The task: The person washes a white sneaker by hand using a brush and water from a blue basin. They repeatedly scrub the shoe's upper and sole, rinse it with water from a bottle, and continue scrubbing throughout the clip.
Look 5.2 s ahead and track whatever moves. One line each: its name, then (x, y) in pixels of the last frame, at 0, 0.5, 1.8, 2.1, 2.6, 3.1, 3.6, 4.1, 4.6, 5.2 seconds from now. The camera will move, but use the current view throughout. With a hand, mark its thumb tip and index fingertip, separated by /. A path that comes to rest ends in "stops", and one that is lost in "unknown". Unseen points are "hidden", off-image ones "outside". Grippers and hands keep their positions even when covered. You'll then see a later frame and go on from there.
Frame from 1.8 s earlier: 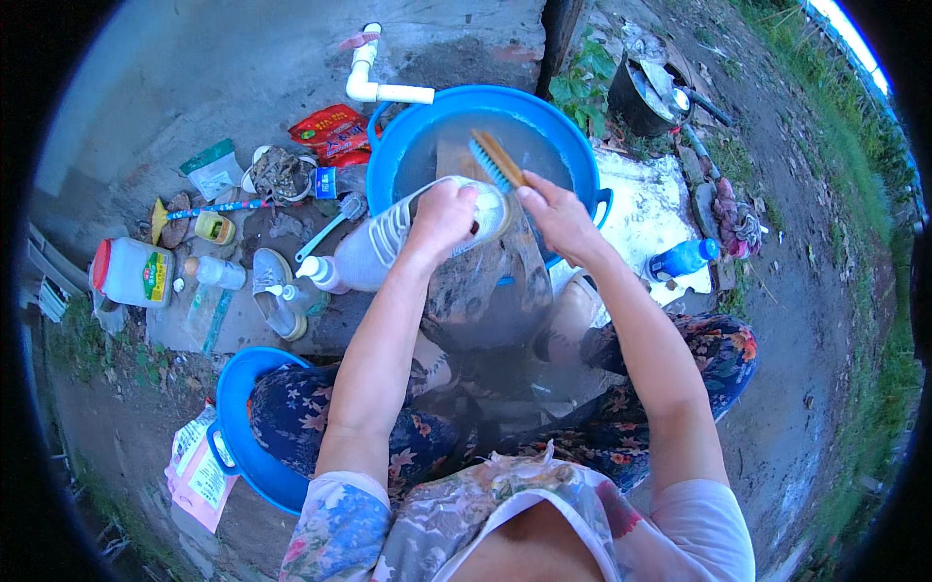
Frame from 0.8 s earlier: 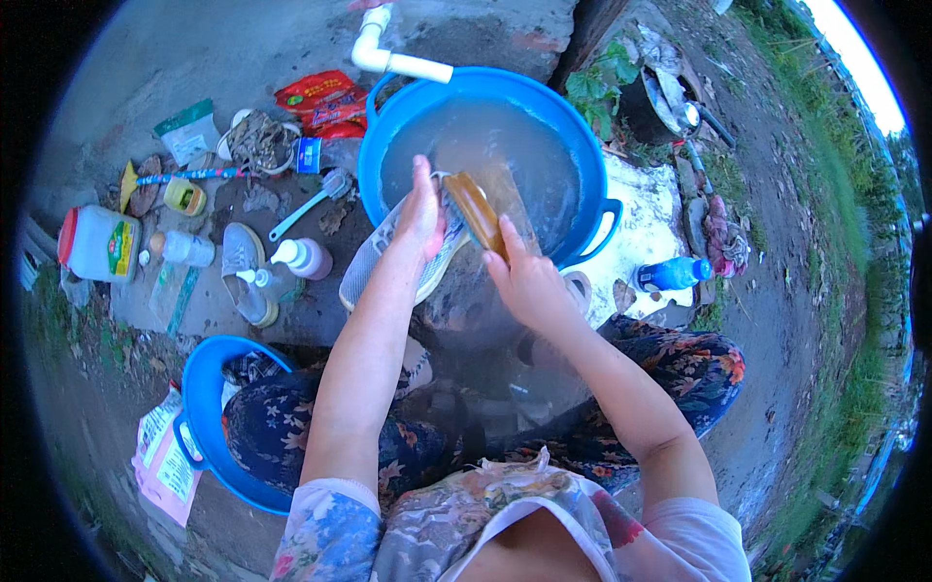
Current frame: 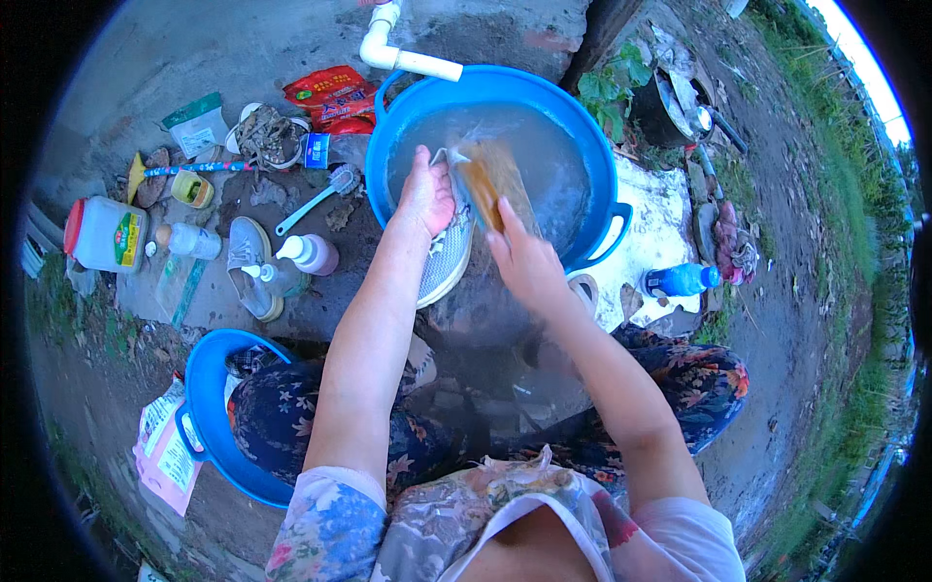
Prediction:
white-grey mesh sneaker: (443, 236) (447, 233) (461, 225) (450, 228) (440, 224) (456, 216) (452, 222) stops
wooden scrub brush with blue bristles: (488, 202) (481, 221) (505, 208) (487, 239) (475, 235) (497, 242) (485, 252) (495, 222) (498, 221) (485, 206)
left hand: (426, 145)/(465, 155) (406, 144)/(466, 161) (471, 188)/(462, 197) (458, 184)/(462, 186) (447, 178)/(454, 181) (471, 177)/(473, 181) (472, 172)/(473, 184) (437, 140)/(476, 162) (427, 143)/(472, 164) (421, 143)/(461, 163)
right hand: (494, 235)/(509, 196) (488, 249)/(503, 206) (492, 209)/(506, 199) (481, 232)/(493, 225) (463, 231)/(482, 217) (482, 249)/(510, 229) (484, 244)/(509, 228) (487, 229)/(524, 202) (486, 248)/(522, 208) (490, 242)/(518, 201)

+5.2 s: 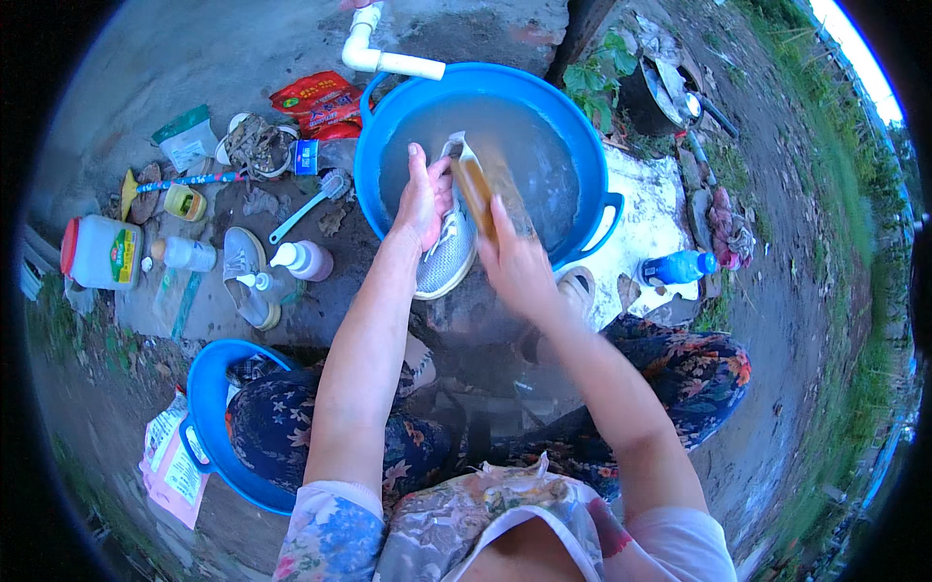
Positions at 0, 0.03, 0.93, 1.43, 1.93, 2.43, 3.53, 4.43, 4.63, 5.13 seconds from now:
white-grey mesh sneaker: (450, 224) (458, 222) (456, 224) (450, 226) (462, 222) (445, 236) (450, 225) (459, 228) (455, 232) (472, 221)
wooden scrub brush with blue bristles: (479, 204) (490, 190) (484, 189) (488, 219) (500, 172) (483, 194) (489, 150) (473, 171) (481, 172) (502, 164)
left hand: (413, 143)/(454, 162) (419, 142)/(457, 161) (416, 149)/(456, 164) (424, 154)/(453, 165) (467, 171)/(472, 171) (453, 192)/(456, 169) (451, 245)/(423, 194) (455, 249)/(421, 210) (428, 242)/(434, 207) (449, 228)/(470, 205)
right hand: (485, 239)/(512, 197) (489, 221)/(516, 183) (480, 215)/(504, 184) (487, 225)/(498, 212) (491, 176)/(511, 163) (484, 225)/(502, 193) (494, 177)/(502, 146) (478, 197)/(493, 172) (502, 195)/(508, 167) (508, 194)/(516, 157)

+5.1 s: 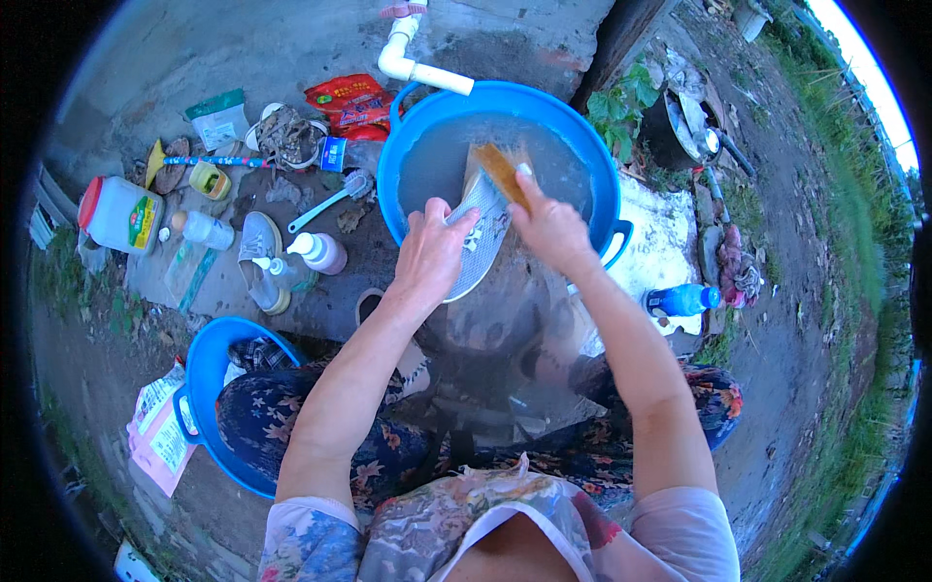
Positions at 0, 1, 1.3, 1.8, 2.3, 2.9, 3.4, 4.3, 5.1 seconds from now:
white-grey mesh sneaker: (475, 233) (472, 233) (462, 237) (471, 234) (470, 233) (459, 229) (468, 228) (438, 209) (438, 250)
wooden scrub brush with blue bristles: (508, 180) (489, 186) (466, 222) (522, 207) (496, 253) (511, 206) (530, 205) (539, 216) (527, 212)
left hand: (452, 238)/(474, 217) (442, 240)/(462, 219) (433, 250)/(447, 225) (449, 239)/(447, 223) (450, 227)/(441, 216) (484, 184)/(477, 176) (491, 175)/(495, 161) (511, 211)/(513, 193) (526, 263)/(524, 240)
right hand: (512, 209)/(523, 175) (497, 212)/(506, 183) (478, 257)/(485, 217) (536, 237)/(546, 204) (513, 274)/(520, 237) (521, 219)/(528, 214) (526, 208)/(528, 208) (532, 235)/(549, 222) (528, 252)/(544, 216)

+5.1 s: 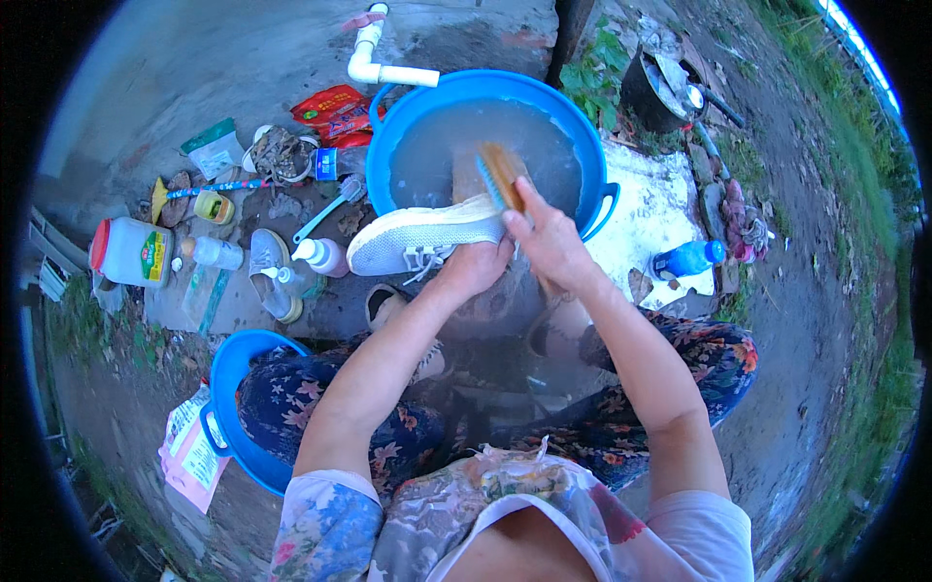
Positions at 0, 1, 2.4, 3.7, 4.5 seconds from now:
white-grey mesh sneaker: (428, 237) (445, 192) (450, 223) stops
wooden scrub brush with blue bristles: (505, 186) (490, 222) (473, 194) (457, 189) (464, 203)
left hand: (515, 237)/(511, 216) (439, 191)/(452, 182) (435, 175)/(456, 178) (430, 176)/(456, 177) (493, 223)/(500, 204)
right hand: (511, 224)/(525, 188) (522, 256)/(514, 207) (490, 219)/(496, 186) (474, 218)/(476, 180) (493, 238)/(487, 190)

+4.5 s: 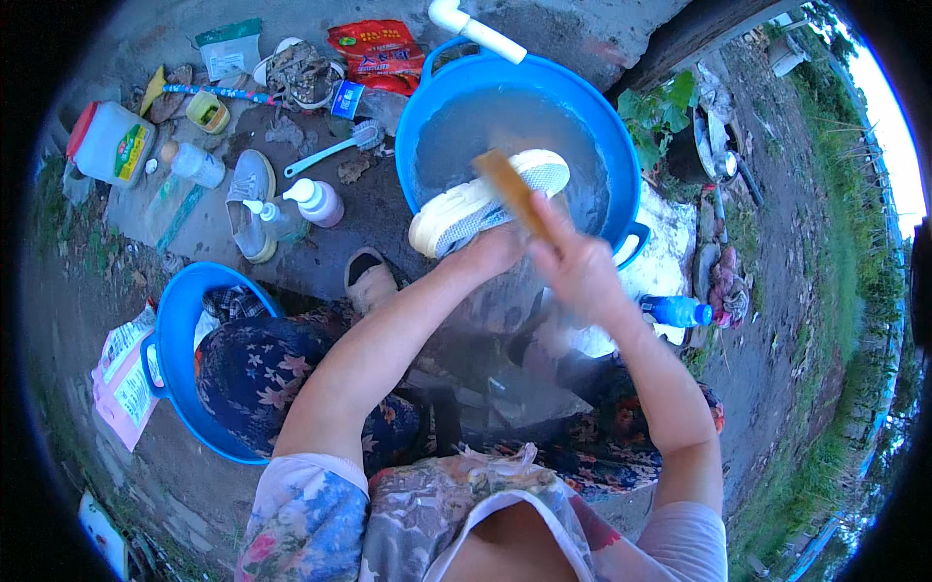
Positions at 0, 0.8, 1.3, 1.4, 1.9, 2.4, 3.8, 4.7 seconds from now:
white-grey mesh sneaker: (485, 202) (474, 178) (465, 177) (470, 178) (475, 174) (475, 167) (462, 182) (479, 179)
wooden scrub brush with blue bristles: (517, 199) (557, 155) (509, 181) (538, 176) (572, 155) (534, 167) (517, 189) (548, 162)
left hand: (527, 226)/(540, 209) (485, 155)/(514, 153) (457, 139)/(495, 141) (468, 143)/(506, 144) (522, 170)/(519, 156) (496, 145)/(502, 145) (484, 150)/(497, 152) (523, 171)/(521, 166)
right hand: (534, 247)/(544, 195) (552, 180)/(572, 155) (508, 214)/(526, 182) (542, 208)/(559, 181) (566, 166)/(583, 154) (536, 199)/(549, 176) (520, 224)/(534, 192) (547, 185)/(558, 158)

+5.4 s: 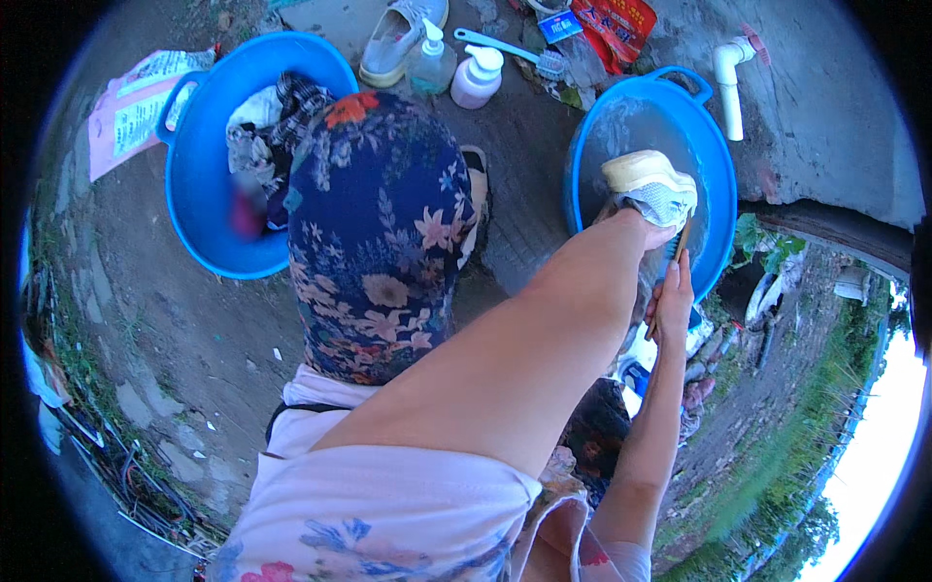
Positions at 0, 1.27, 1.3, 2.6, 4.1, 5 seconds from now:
white-grey mesh sneaker: (651, 189) (605, 175) (607, 177) (603, 178) stops
wooden scrub brush with blue bristles: (677, 255) (649, 197) (651, 203) (677, 198) (671, 200) (669, 194)
left hand: (661, 217)/(661, 210) (628, 175)/(629, 178) (630, 178)/(631, 181) (622, 187)/(621, 193) (635, 158)/(635, 168) (632, 159)/(617, 158)
right hand: (672, 263)/(683, 250) (645, 219)/(665, 208) (645, 227)/(666, 215) (663, 211)/(681, 206) (653, 222)/(673, 215) (655, 213)/(672, 205)

